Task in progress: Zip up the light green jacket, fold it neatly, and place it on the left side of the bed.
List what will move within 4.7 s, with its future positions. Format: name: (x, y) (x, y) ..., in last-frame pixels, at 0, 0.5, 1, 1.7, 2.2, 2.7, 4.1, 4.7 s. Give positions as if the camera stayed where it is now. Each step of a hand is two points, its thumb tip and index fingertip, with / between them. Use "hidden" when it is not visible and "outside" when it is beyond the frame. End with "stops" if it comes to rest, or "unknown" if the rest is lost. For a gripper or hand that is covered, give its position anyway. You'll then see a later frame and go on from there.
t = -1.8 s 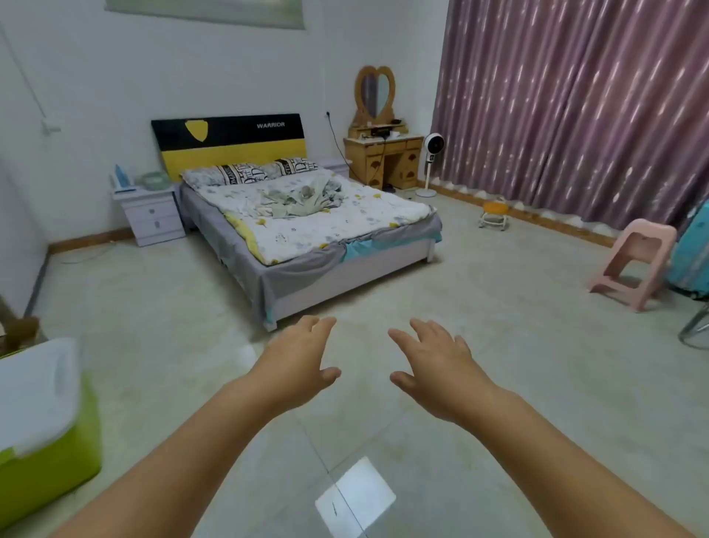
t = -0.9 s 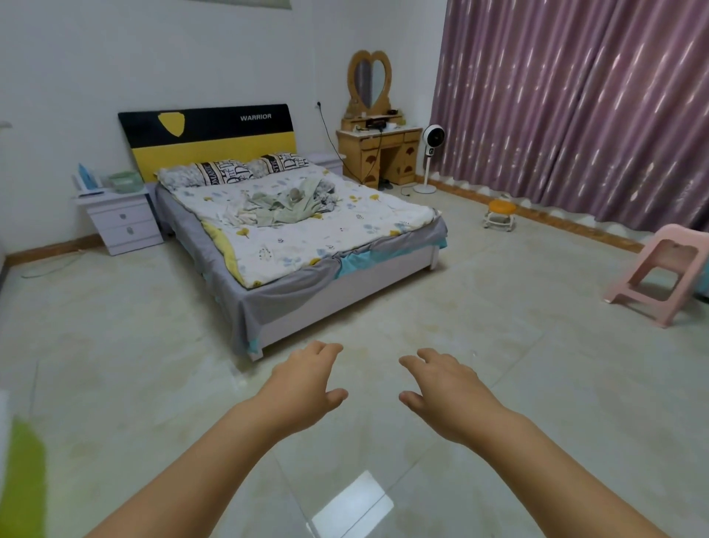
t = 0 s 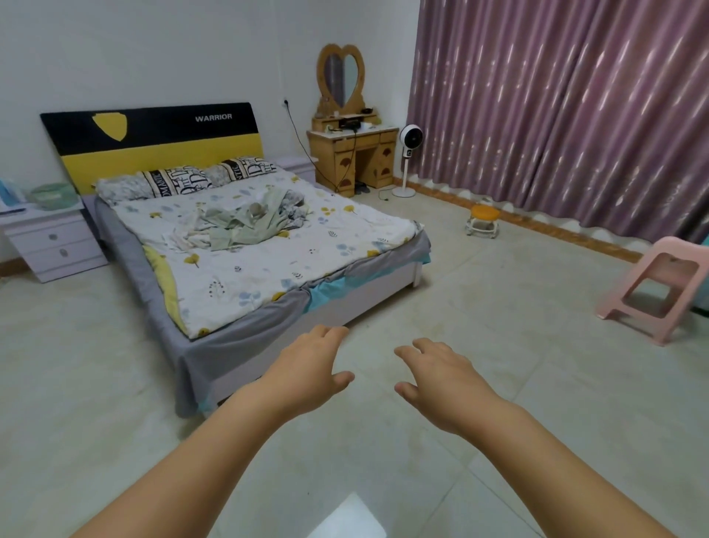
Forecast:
left hand: (357, 365)/(351, 318) (369, 301)/(363, 271) (415, 256)/(404, 235) (368, 222)/(362, 208) (353, 207)/(342, 195) (360, 194)/(349, 184) (324, 171)/(313, 166) (291, 173)/(283, 172)
right hand: (394, 374)/(394, 343) (399, 303)/(399, 289) (432, 258)/(429, 251) (392, 217)/(386, 206) (374, 199)/(367, 192) (375, 185)/(368, 180) (334, 165)/(330, 166) (303, 167)/(301, 168)

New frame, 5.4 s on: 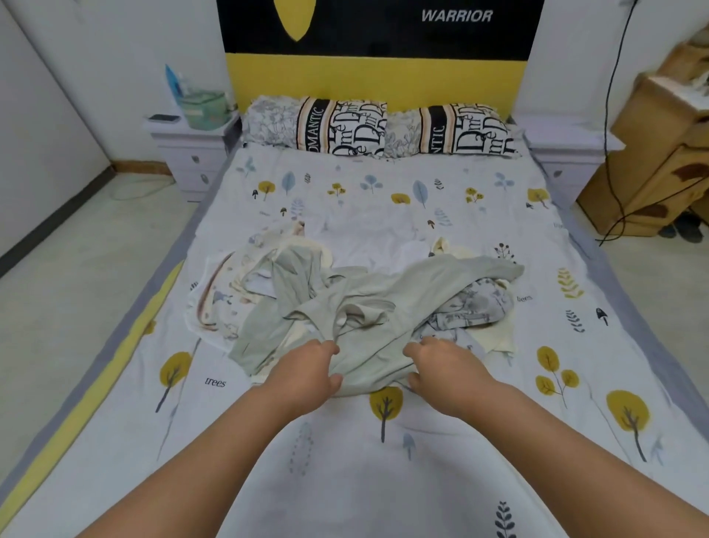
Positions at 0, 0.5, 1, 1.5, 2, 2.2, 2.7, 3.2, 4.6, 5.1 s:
light green zip jacket: (360, 316) (360, 316) (360, 316) (355, 321) (381, 295) (381, 268) (450, 264) (415, 414) (349, 489) (390, 493)
left hand: (343, 369)/(339, 340) (335, 337)/(332, 318) (340, 331)/(340, 327) (331, 330)/(330, 333) (338, 201)/(348, 212) (343, 104)/(362, 116) (346, 6)/(302, 21) (629, 12)/outside (432, 273)/(472, 300) (267, 371)/(284, 374)
right hand: (408, 364)/(407, 351) (382, 336)/(381, 309) (365, 325)/(361, 315) (387, 343)/(377, 344) (438, 264)/(433, 261) (481, 261)/(476, 258) outside (426, 238)/(432, 219) (411, 434)/(405, 418) (621, 366)/(545, 342)

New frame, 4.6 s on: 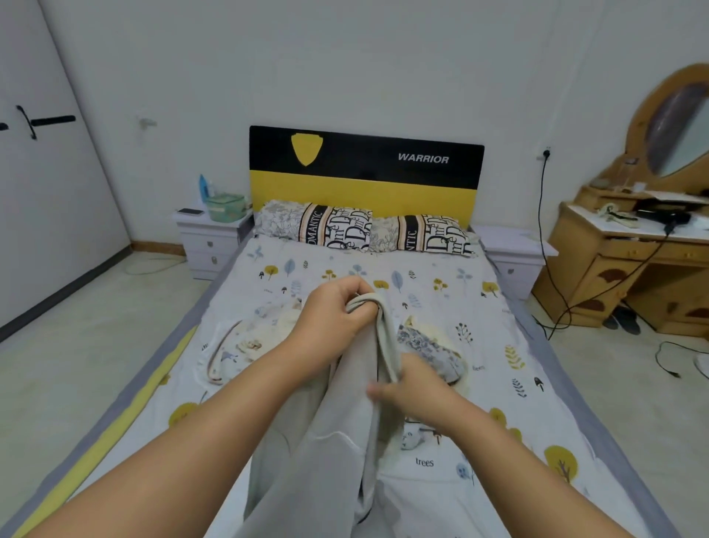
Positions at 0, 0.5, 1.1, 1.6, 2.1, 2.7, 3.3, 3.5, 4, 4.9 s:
light green zip jacket: (332, 427) (353, 450) (388, 469) outside outside outside (390, 466) (388, 445) (381, 457) (391, 488)
left hand: (368, 304)/(378, 310) (291, 367)/(301, 367) (289, 352)/(324, 348) (376, 396)/(400, 366) (498, 419)/(485, 462) (365, 400)/(340, 431) (359, 377)/(342, 391) (363, 359)/(350, 372) (352, 394)/(343, 392) (372, 478)/(367, 452)
right hand: (364, 386)/(361, 378) (457, 356)/(424, 344) (477, 381)/(459, 377) (630, 495)/(577, 459) outside (485, 423)/(519, 464) (424, 386)/(436, 401) (416, 369)/(421, 382) (408, 395)/(416, 394) (426, 491)/(422, 465)

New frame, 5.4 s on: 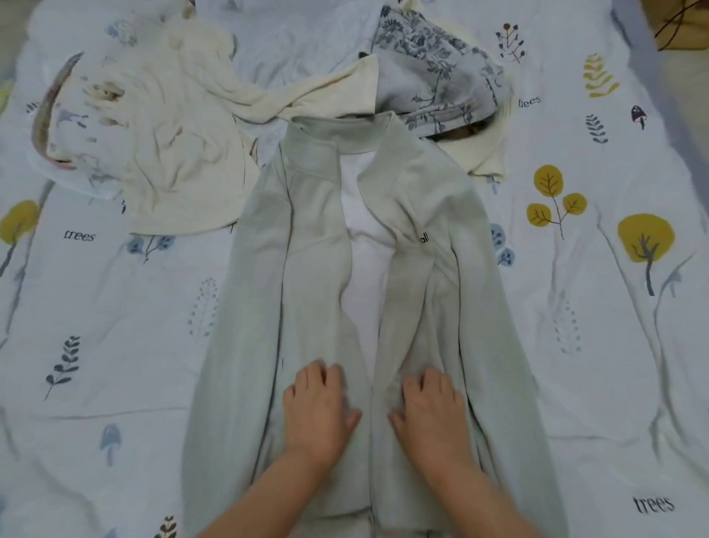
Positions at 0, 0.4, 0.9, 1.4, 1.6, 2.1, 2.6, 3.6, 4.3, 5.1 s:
light green zip jacket: (371, 316) (373, 315) (371, 320) (371, 323) (371, 330) (370, 347) (370, 353) (368, 348) (367, 349) (362, 361)
left hand: (361, 401)/(339, 367) (359, 444)/(345, 445) (357, 500)/(359, 525) (349, 500)/(348, 517) (362, 513)/(345, 522) (360, 513)/(338, 515) (367, 506)/(353, 500) (368, 514)/(362, 535) (369, 532)/outside (373, 427)/(318, 393)
right hand: (388, 432)/(406, 400) (422, 420)/(434, 409) (398, 514)/outside (384, 522)/(377, 523) (380, 536)/(378, 537) outside/(366, 537) outside/(371, 518) (365, 523)/(369, 521) (384, 509)/outside (360, 398)/(364, 443)

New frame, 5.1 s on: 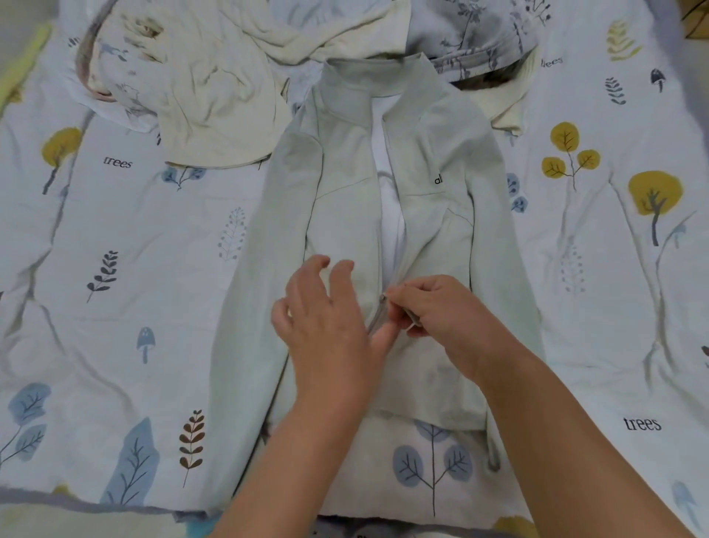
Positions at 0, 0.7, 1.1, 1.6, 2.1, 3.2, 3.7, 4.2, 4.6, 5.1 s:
light green zip jacket: (388, 250) (388, 247) (391, 237) (395, 228) (388, 212) (382, 240) (392, 237) (394, 226) (397, 217) (394, 235)
left hand: (394, 310)/(346, 280) (375, 323)/(366, 321) (384, 267)/(368, 261) (396, 160)/(379, 177) (400, 122)/(387, 130) (313, 199)/(294, 191) (244, 158)/(242, 152) (340, 120)/(330, 126) (324, 53)/(315, 50) (326, 198)/(310, 179)
right hand: (384, 283)/(388, 313) (403, 179)/(402, 189) (409, 114)/(405, 133) (394, 116)/(398, 136) (398, 58)/(395, 76) (452, 187)/(470, 184) (518, 162)/(521, 166) (440, 99)/(447, 115) (466, 67)/(485, 58) (440, 222)/(447, 190)

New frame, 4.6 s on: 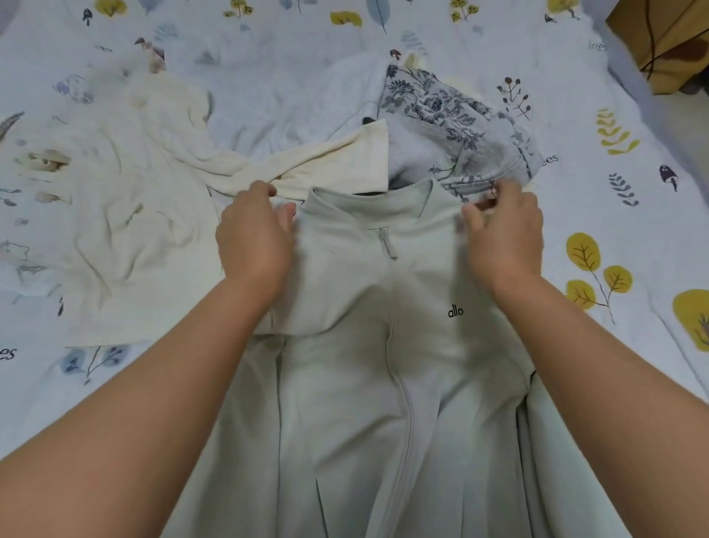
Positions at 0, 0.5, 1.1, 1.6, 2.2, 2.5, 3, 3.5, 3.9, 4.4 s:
light green zip jacket: (397, 383) (395, 402) (399, 434) (407, 457) (413, 456) (393, 487) (401, 515) (397, 509) (391, 496) outside
left hand: (280, 199)/(268, 191) (298, 377)/(276, 340) outside outside outside outside outside outside outside outside
right hand: (468, 203)/(489, 187) (457, 393)/(458, 344) outside outside outside outside outside outside outside outside

